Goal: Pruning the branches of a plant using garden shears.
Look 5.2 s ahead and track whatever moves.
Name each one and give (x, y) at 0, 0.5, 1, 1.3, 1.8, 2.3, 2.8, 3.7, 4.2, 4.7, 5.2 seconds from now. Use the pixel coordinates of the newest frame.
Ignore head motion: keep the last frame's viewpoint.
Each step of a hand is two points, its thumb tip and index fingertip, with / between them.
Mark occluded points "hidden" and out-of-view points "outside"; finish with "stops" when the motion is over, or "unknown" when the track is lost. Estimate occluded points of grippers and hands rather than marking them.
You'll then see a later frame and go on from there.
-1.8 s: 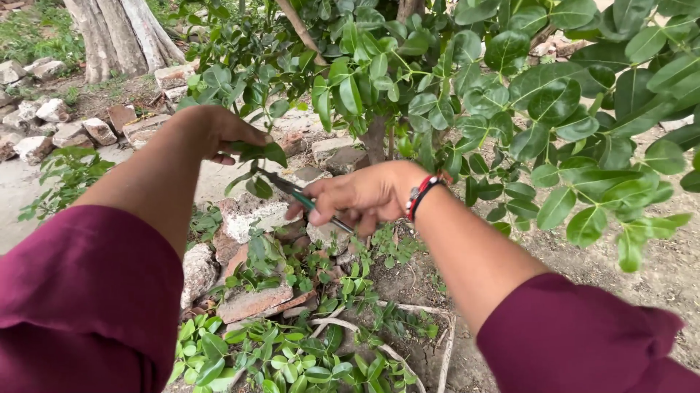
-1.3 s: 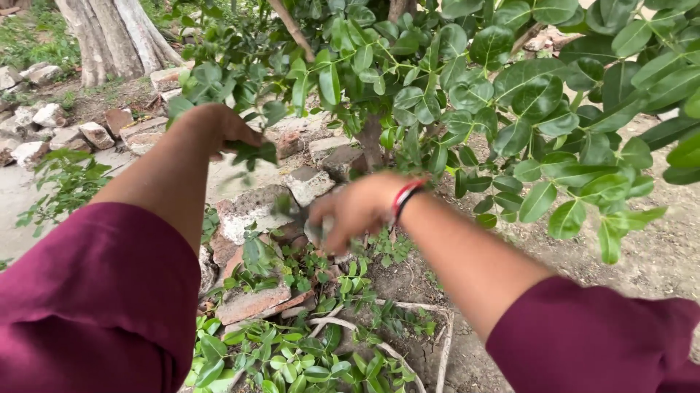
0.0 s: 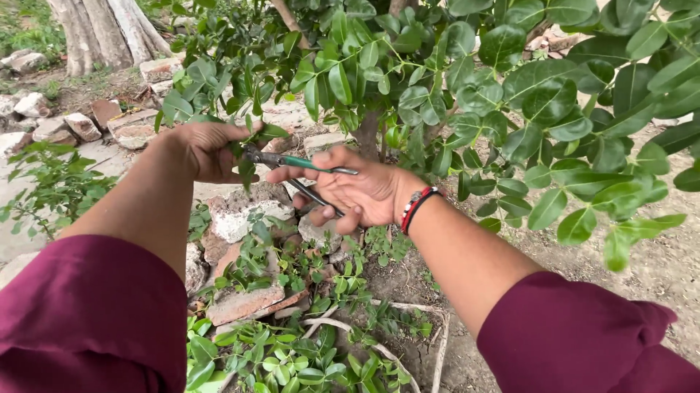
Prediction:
green-handled garden shears: (291, 170) (308, 175) (313, 141) (304, 148) (296, 156) (286, 143) (299, 146) (298, 158) (300, 167) (302, 166) (291, 162)
small leafy sprig: (250, 147) (254, 150) (259, 162) (261, 161) (249, 150) (252, 143) (259, 154) (261, 154) (258, 161) (263, 162) (258, 169)
left hand: (260, 125)/(257, 143) (252, 141)/(251, 151) (259, 151)/(264, 155) (259, 148)/(264, 154) (252, 142)/(252, 147) (259, 140)/(260, 147) (264, 143)/(259, 153) stops
right hand: (321, 155)/(271, 177) (346, 199)/(308, 204) (324, 143)/(304, 158) (307, 148)/(300, 164) (297, 167)/(296, 179) (285, 140)/(288, 153) (297, 136)/(311, 155) (290, 159)/(302, 169) (290, 171)/(308, 179) (286, 162)/(294, 163) (283, 170)/(285, 176)

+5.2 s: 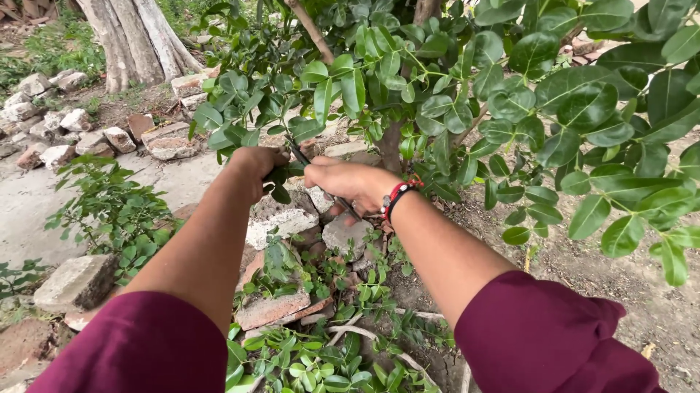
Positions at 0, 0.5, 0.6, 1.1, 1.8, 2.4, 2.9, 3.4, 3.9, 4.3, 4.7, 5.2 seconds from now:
green-handled garden shears: (314, 171) (314, 159) (305, 152) (348, 121) (419, 172) (461, 190) (461, 206) (469, 217) (454, 217) (467, 226) (479, 221) (498, 217)
small leafy sprig: (281, 178) (284, 199) (277, 201) hidden hidden hidden hidden hidden hidden hidden hidden hidden
leafy branch with dark green leaves: hidden hidden hidden hidden (434, 207) (420, 181) (425, 175) (430, 188) (419, 185) (422, 190) (418, 189) (409, 187)
left hand: (287, 155)/(290, 157) (287, 179)/(283, 182) (278, 182)/(280, 189) (282, 178)/(292, 181) (431, 179)/(433, 177) (403, 163)/(428, 159) (442, 167)/(446, 173) (439, 165)/(445, 171) (425, 152)/(428, 160) (438, 163)/(432, 164) (433, 163)/(422, 163) (416, 168)/(426, 184)
right hand: (307, 179)/(308, 185) (312, 172)/(318, 178) (324, 173)/(322, 168) (358, 112)/(368, 121) (409, 153)/(426, 160) (460, 191)/(459, 201) (456, 201)/(452, 228) (462, 232)/(460, 248) (445, 245)/(442, 257) (475, 232)/(477, 249) (504, 219)/(501, 244) (546, 216)/(533, 251)

